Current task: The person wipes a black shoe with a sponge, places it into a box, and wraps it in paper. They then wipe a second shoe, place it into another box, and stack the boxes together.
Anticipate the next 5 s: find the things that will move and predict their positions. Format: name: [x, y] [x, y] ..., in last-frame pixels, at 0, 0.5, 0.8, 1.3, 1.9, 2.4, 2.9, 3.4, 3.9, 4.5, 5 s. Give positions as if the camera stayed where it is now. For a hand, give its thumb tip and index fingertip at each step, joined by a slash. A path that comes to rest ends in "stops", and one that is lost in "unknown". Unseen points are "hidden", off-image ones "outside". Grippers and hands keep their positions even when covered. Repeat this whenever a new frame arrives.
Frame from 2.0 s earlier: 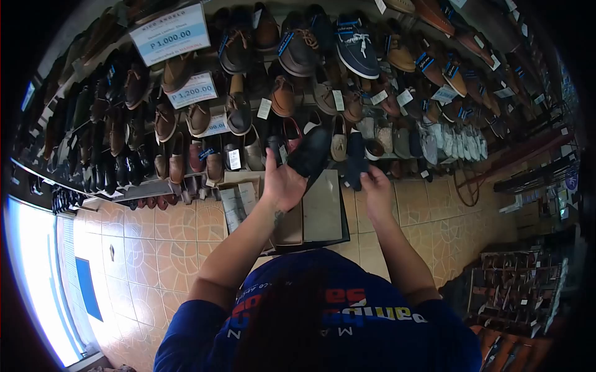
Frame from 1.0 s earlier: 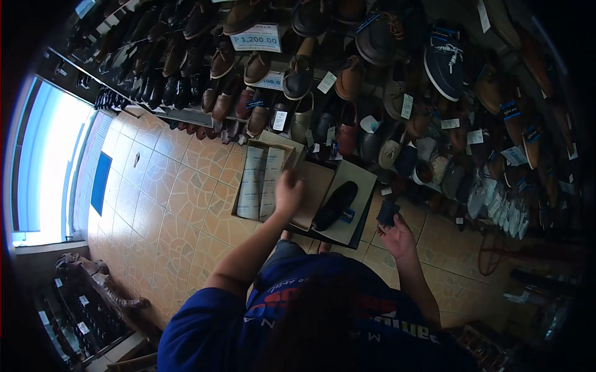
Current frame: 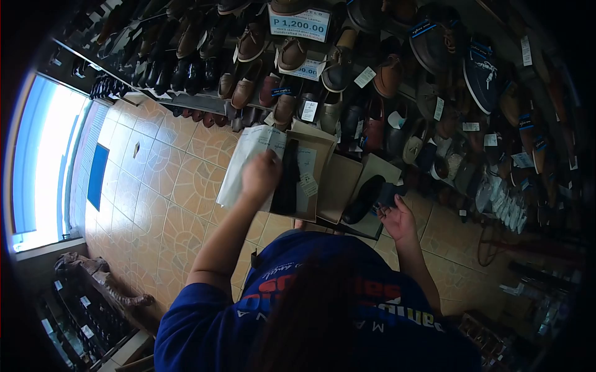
black leather loafer: [287, 179] [292, 160] [309, 169] [309, 169] [337, 149] [345, 131] [358, 135] [369, 136] [384, 146] [384, 156] [369, 179]
dark blue sponge: [390, 195] [375, 202] [367, 197] [338, 181] [354, 159] [361, 161] [387, 161] [403, 161] [382, 158] [393, 144] [415, 152]
white wrapping paper: [248, 166] [278, 174] stops
left hand: [277, 162]/[271, 158] [301, 186]/[297, 154] [305, 182]/[294, 152] [300, 187]/[290, 160] [307, 173]/[306, 153] [328, 147]/[337, 141] [344, 150]/[371, 126] [336, 143]/[371, 123] [340, 130]/[394, 137] [363, 144]/[410, 143] [382, 224]/[405, 160]
right hand: [397, 196]/[392, 194] [383, 204]/[378, 200] [376, 200]/[372, 196] [349, 179]/[339, 176] [369, 164]/[361, 143] [376, 169]/[368, 144] [404, 171]/[392, 141] [417, 167]/[415, 145] [395, 170]/[397, 159] [409, 158]/[405, 146] [432, 157]/[429, 149]

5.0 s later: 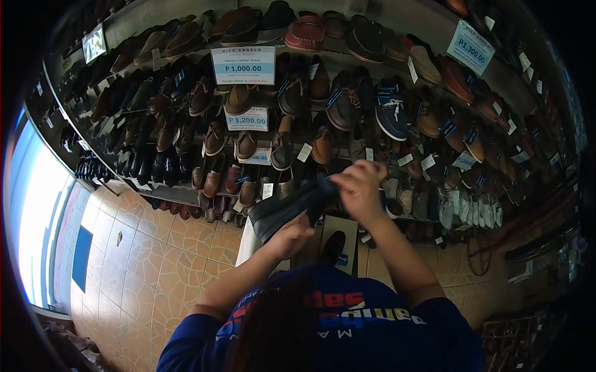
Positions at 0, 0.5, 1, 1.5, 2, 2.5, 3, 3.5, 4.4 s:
black leather loafer: [293, 206] [295, 212] [291, 208] [326, 197] [344, 196] [350, 198] [351, 191] [373, 219] [323, 213]
dark blue sponge: [327, 185] [321, 201] [323, 201] [352, 187] [365, 209] [360, 219] [368, 223] [389, 239] [347, 233]
left hand: [311, 233]/[320, 192] [318, 243]/[322, 219] [311, 242]/[327, 213] [300, 207]/[326, 190] [310, 206]/[336, 194] [315, 204]/[338, 200] [317, 188]/[335, 195] [355, 236]/[364, 232] [304, 224]/[310, 226]
right hand: [342, 184]/[334, 179] [334, 207]/[324, 201] [334, 206]/[329, 197] [358, 196]/[358, 188] [360, 213]/[365, 212] [360, 225]/[365, 225] [369, 229]/[374, 218] [399, 242]/[396, 228] [358, 236]/[357, 222]

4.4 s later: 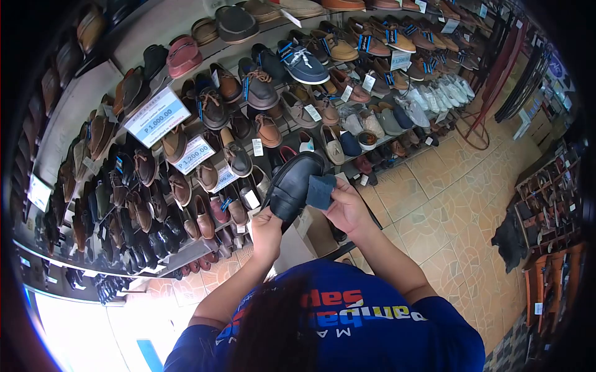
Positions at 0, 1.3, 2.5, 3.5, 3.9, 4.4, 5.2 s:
black leather loafer: [292, 188] [229, 188] [208, 190] [231, 192] [232, 198] [237, 204] [210, 238]
dark blue sponge: [320, 192] [219, 203] [234, 203] [250, 218] [253, 219] [252, 218] [219, 230]
left hand: [282, 208]/[289, 206] [259, 242]/[239, 199] [244, 216]/[216, 183] [217, 192]/[229, 184] [215, 197]/[228, 190] [222, 207]/[235, 195] [199, 266]/[225, 209]
right hand: [331, 188]/[323, 176] [227, 208]/[219, 187] [245, 209]/[241, 200] [261, 224]/[250, 217] [264, 225]/[255, 218] [263, 226]/[255, 219] [235, 231]/[217, 233]

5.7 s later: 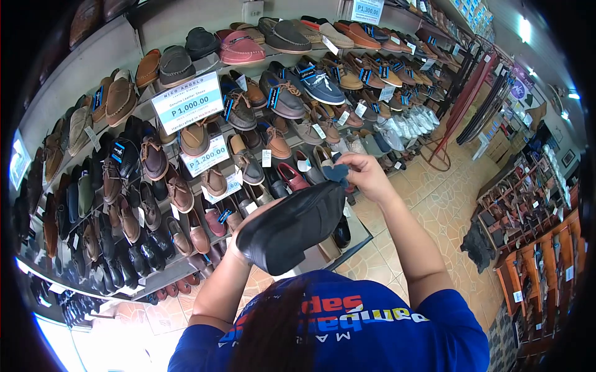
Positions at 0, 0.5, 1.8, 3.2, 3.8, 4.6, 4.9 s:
black leather loafer: [292, 226] [290, 215] [276, 192] [315, 199] [315, 184] [304, 202] [311, 201]
dark blue sponge: [335, 173] [315, 174] [302, 195] [321, 210] [328, 192] [312, 198] [370, 179]
left hand: [282, 215]/[299, 197] [268, 208]/[291, 191] [263, 189]/[280, 181] [304, 249]/[316, 208] [302, 236]/[321, 212] [307, 229]/[315, 222] [312, 237]/[320, 211]
right hand: [339, 175]/[333, 167] [328, 177]/[325, 164] [312, 205]/[307, 178] [342, 212]/[325, 209] [345, 193]/[334, 186] [320, 197]/[315, 192] [369, 182]/[370, 174]

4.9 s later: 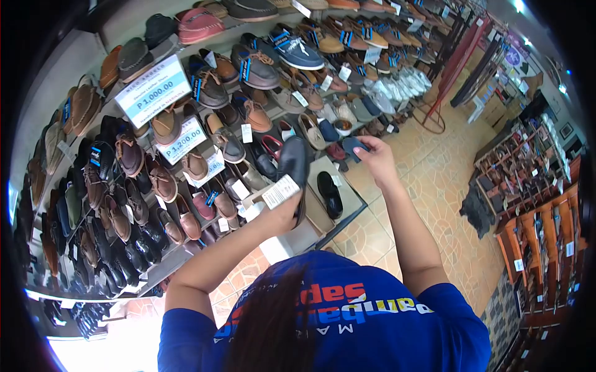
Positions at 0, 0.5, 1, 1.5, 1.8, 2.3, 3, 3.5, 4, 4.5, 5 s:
black leather loafer: [292, 175] [309, 185] [308, 190] [302, 208] [307, 201] [301, 201] stops
dark blue sponge: [354, 147] [398, 219] [361, 205] [344, 192] [349, 166] [343, 123] hidden hidden hidden hidden hidden
white wrapping paper: [276, 246] [276, 246] [276, 246] [276, 246] [276, 246] [276, 246] [283, 232] [278, 229] [208, 261] [205, 271] [206, 262]
open brown cardboard shoebox: hidden [284, 208] [284, 208] [284, 208] [284, 208] [284, 208] [285, 215] [279, 220] [280, 214] [286, 220] [268, 195]
left hand: [296, 214]/[301, 186] [328, 205]/[318, 183] [332, 210]/[318, 189] [318, 220]/[309, 206] [330, 217]/[323, 212] [333, 213]/[326, 198] [272, 226]/[255, 202] [251, 219]/[241, 208] [178, 271]/[164, 266] [176, 270]/[163, 267] [180, 260]/[165, 255]
right hand: [353, 151]/[353, 141] [400, 217]/[400, 214] [359, 205]/[360, 202] [342, 192]/[350, 189] [347, 164]/[353, 165] [342, 125]/[346, 123] [300, 223]/[293, 212] [295, 222]/[295, 197] [286, 253]/[285, 246] [317, 206]/[308, 210] [295, 210]/[298, 213]

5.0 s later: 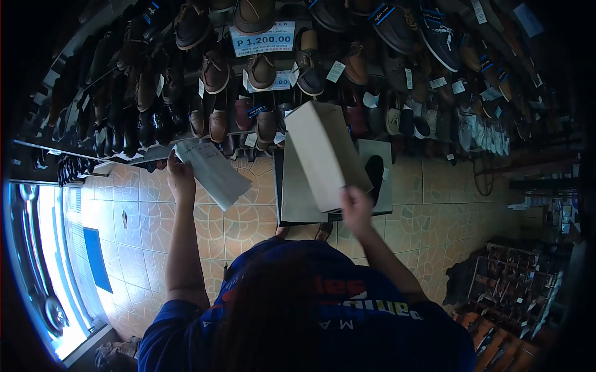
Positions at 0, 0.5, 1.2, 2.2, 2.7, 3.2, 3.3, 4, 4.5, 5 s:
white wrapping paper: [213, 172] [250, 193] [272, 212] [257, 186] [299, 184] [288, 187] [290, 187] [296, 187] [289, 188] [288, 186]
open brown cardboard shoebox: [327, 156] [303, 184] [305, 182] [299, 177] [299, 177] [302, 174] [301, 175] [303, 178] stops
left hand: [187, 164]/[174, 151] [257, 179]/[259, 172] [282, 184]/[273, 181] [213, 174]/[203, 155] [308, 197]/[309, 168] [311, 200]/[310, 167] [310, 206]/[313, 172] [308, 204]/[310, 173] [302, 200]/[302, 181] [300, 198]/[301, 182]
right hand: [342, 190]/[342, 193] [322, 176]/[330, 159] [327, 174]/[336, 160] [286, 170]/[284, 171] [334, 159]/[343, 163] [318, 165]/[323, 166] [320, 170]/[323, 167] [318, 165]/[320, 159] [303, 181]/[311, 164] [300, 182]/[310, 164]

